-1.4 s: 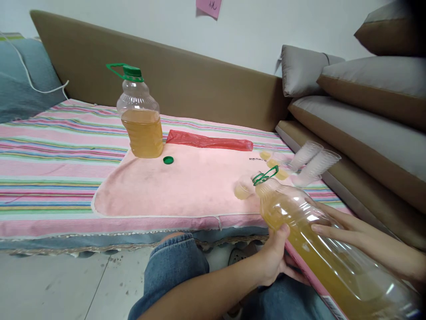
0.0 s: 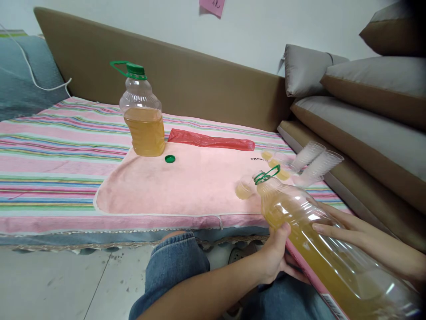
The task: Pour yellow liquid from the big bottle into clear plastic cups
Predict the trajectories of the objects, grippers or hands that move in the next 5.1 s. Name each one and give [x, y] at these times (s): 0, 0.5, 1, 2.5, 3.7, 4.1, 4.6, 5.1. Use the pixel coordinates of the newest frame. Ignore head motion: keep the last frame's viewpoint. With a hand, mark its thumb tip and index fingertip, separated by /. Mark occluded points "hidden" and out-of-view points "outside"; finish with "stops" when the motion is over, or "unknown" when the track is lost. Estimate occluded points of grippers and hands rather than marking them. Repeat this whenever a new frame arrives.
large uncapped bottle of yellow liquid: [326, 244] [315, 236] [263, 202] [138, 153] [132, 144] stops
left hand: [284, 223]/[296, 226] [291, 213]/[284, 198] [250, 222]/[241, 174] [96, 179]/[109, 193] [219, 167]/[225, 180] [238, 188]/[231, 181] [245, 186]/[234, 181] [249, 185]/[240, 179]
right hand: [311, 223]/[300, 201] [310, 217]/[312, 182] [263, 231]/[273, 181] [127, 166]/[156, 137] [270, 182]/[267, 179] [252, 192]/[253, 182] [246, 192]/[249, 181] [252, 190]/[256, 181]

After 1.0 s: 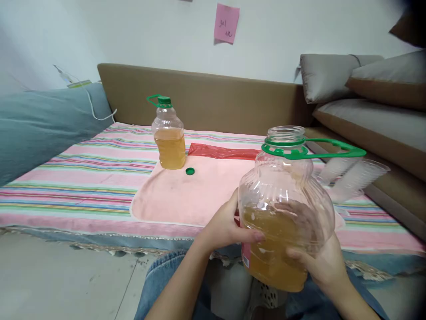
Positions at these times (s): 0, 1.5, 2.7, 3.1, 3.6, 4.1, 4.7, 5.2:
large uncapped bottle of yellow liquid: [283, 216] [164, 166] [162, 158] stops
clear plastic cup: [264, 200] [264, 200] [264, 200] [265, 198] [267, 196] [273, 196] [324, 194] [329, 192]
left hand: [270, 235]/[259, 187] [137, 189]/[145, 201] [237, 179]/[243, 191] [258, 200]/[250, 192] [265, 198]/[253, 192] [269, 197]/[260, 190] [276, 215]/[279, 211] [273, 223]/[272, 220]
right hand: [284, 246]/[294, 194] [158, 179]/[180, 152] [293, 194]/[289, 190] [274, 204]/[274, 193] [267, 204]/[269, 192] [274, 202]/[277, 192] [323, 197]/[333, 194] [327, 194]/[338, 193]

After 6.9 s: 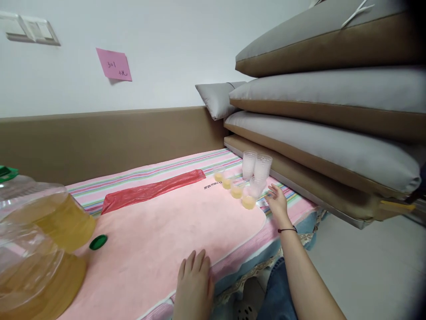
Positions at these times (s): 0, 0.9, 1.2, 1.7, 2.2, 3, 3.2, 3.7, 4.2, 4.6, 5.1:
clear plastic cup: hidden hidden hidden [191, 243] [178, 240] [181, 243] [182, 243] [183, 244] [182, 241] [187, 248] [187, 248]
short stack of clear plastic cups: [259, 188] [251, 185] [196, 233] [197, 254] [199, 253] [272, 189] [272, 188] [267, 190] stops
left hand: [205, 274]/[211, 258] [201, 255]/[204, 248] [176, 241]/[168, 234] [182, 245]/[165, 234] [155, 240]/[142, 237] [187, 242]/[162, 232] [187, 243]/[161, 232] [187, 244]/[164, 231] [183, 246]/[160, 231] [145, 250]/[152, 251] [31, 310]/[69, 282]
right hand: [267, 185]/[269, 182] [249, 190]/[247, 182] [202, 240]/[196, 226] [198, 261]/[191, 241] [201, 266]/[193, 243] [267, 190]/[275, 182] [266, 190]/[275, 184] [260, 194]/[268, 187] [267, 190]/[269, 187] [274, 191]/[280, 188] [227, 210]/[225, 214]

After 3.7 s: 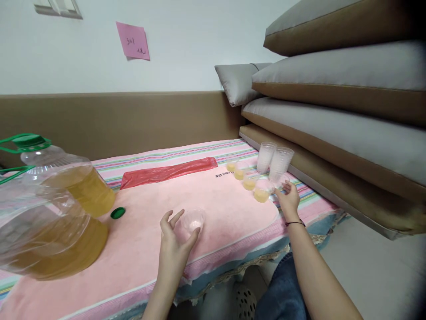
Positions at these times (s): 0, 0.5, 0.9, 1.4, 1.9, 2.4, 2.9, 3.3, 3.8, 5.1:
large uncapped bottle of yellow liquid: [47, 229] [47, 229] [47, 229] [47, 229] [47, 229] [44, 240] [54, 235] [108, 245] outside outside
left hand: [197, 226]/[175, 211] [193, 227]/[172, 210] [159, 225]/[164, 227] [65, 259]/[94, 242] outside/[14, 307] outside outside outside/[51, 254] outside/[195, 263] outside/[249, 274]
right hand: [273, 188]/[283, 181] [281, 185]/[285, 182] [290, 186]/[298, 184] [242, 198]/[239, 202] [62, 276]/[74, 230] [5, 277]/[74, 203] [9, 279]/[87, 198] [62, 304]/[144, 194] outside/[253, 234] [271, 298]/[257, 239]

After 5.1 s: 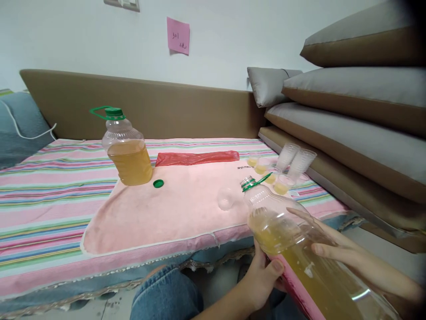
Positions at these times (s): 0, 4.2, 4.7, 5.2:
large uncapped bottle of yellow liquid: [310, 258] [299, 250] stops
left hand: [281, 263]/[278, 234] [263, 245]/[277, 237] stops

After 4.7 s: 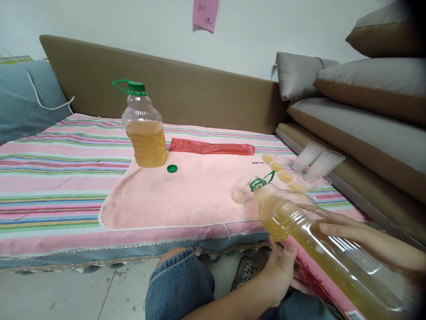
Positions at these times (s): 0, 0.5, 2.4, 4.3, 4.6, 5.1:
large uncapped bottle of yellow liquid: [328, 252] [328, 252] [321, 245] [138, 162] [137, 157] [137, 157]
left hand: [288, 242]/[295, 237] [286, 240]/[294, 236] [295, 241]/[280, 205] [181, 211]/[151, 203] [201, 201]/[187, 189] [245, 199]/[229, 179]

